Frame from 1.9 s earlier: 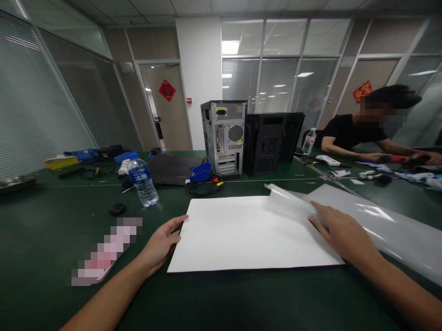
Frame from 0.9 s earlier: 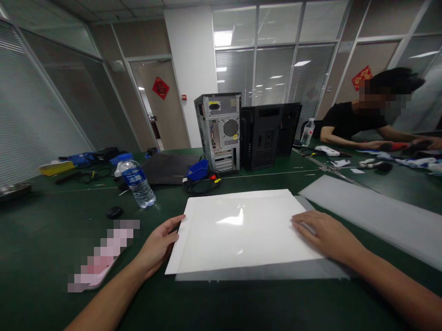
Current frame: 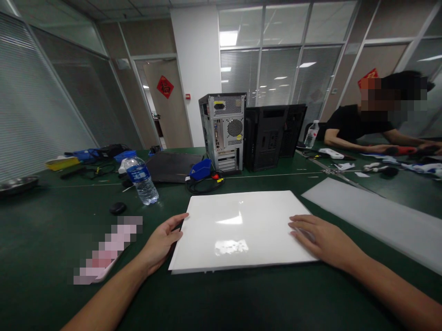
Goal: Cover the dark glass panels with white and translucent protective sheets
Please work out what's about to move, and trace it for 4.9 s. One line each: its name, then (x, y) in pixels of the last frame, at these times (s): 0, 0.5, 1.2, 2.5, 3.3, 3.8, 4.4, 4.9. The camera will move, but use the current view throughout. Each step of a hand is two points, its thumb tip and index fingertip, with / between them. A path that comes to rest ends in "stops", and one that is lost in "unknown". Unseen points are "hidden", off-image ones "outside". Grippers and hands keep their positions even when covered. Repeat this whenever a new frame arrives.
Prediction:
matte white translucent sheet: (381, 216) (381, 216) (403, 222) (309, 227) (254, 230) (248, 230) stops
glossy translucent grey sheet: hidden hidden hidden (391, 219) (391, 219) (391, 219) (403, 221) (401, 222)
right hand: (294, 234)/(288, 226) (293, 238)/(286, 222) (339, 211)/(343, 202) (308, 219)/(307, 212) (304, 234)/(291, 218) (302, 236)/(289, 224) (345, 213)/(354, 204) (342, 207)/(347, 201)

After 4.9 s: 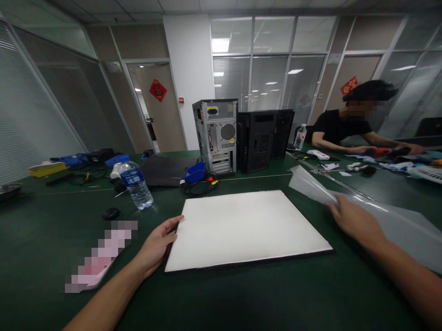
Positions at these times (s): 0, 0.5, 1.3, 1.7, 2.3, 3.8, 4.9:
white panel with thin black frame: (240, 229) (240, 229) (240, 229) (240, 229) (240, 229) (250, 222) hidden
glossy translucent grey sheet: (373, 213) (289, 224) (258, 227) (246, 227) (242, 229) (248, 219) hidden
left hand: (181, 235)/(184, 218) (182, 235)/(185, 217) (183, 233)/(184, 218) (184, 233)/(185, 218) (184, 232)/(185, 218) (190, 230)/(189, 218) (187, 227)/(188, 224)
right hand: (326, 203)/(331, 198) (294, 222)/(293, 207) (295, 219)/(294, 213) (287, 228)/(283, 217) (286, 232)/(280, 220) (281, 252)/(266, 247) unknown

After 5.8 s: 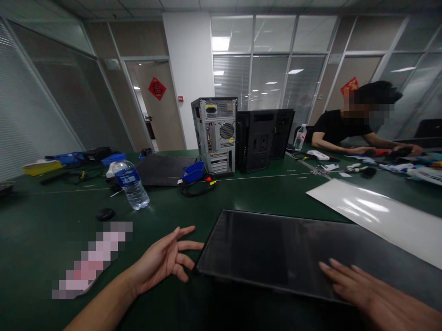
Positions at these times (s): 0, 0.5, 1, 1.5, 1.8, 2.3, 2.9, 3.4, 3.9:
matte white translucent sheet: hidden hidden hidden hidden (367, 213) (367, 213) (367, 213) (377, 211) (362, 232)
glossy translucent grey sheet: (387, 217) (387, 217) (364, 211) (317, 222) (282, 224) (243, 224) stops
left hand: (185, 230)/(195, 228) (181, 230)/(176, 214) (180, 233)/(184, 218) (182, 233)/(185, 220) (182, 233)/(186, 220) (183, 234)/(186, 221) stops

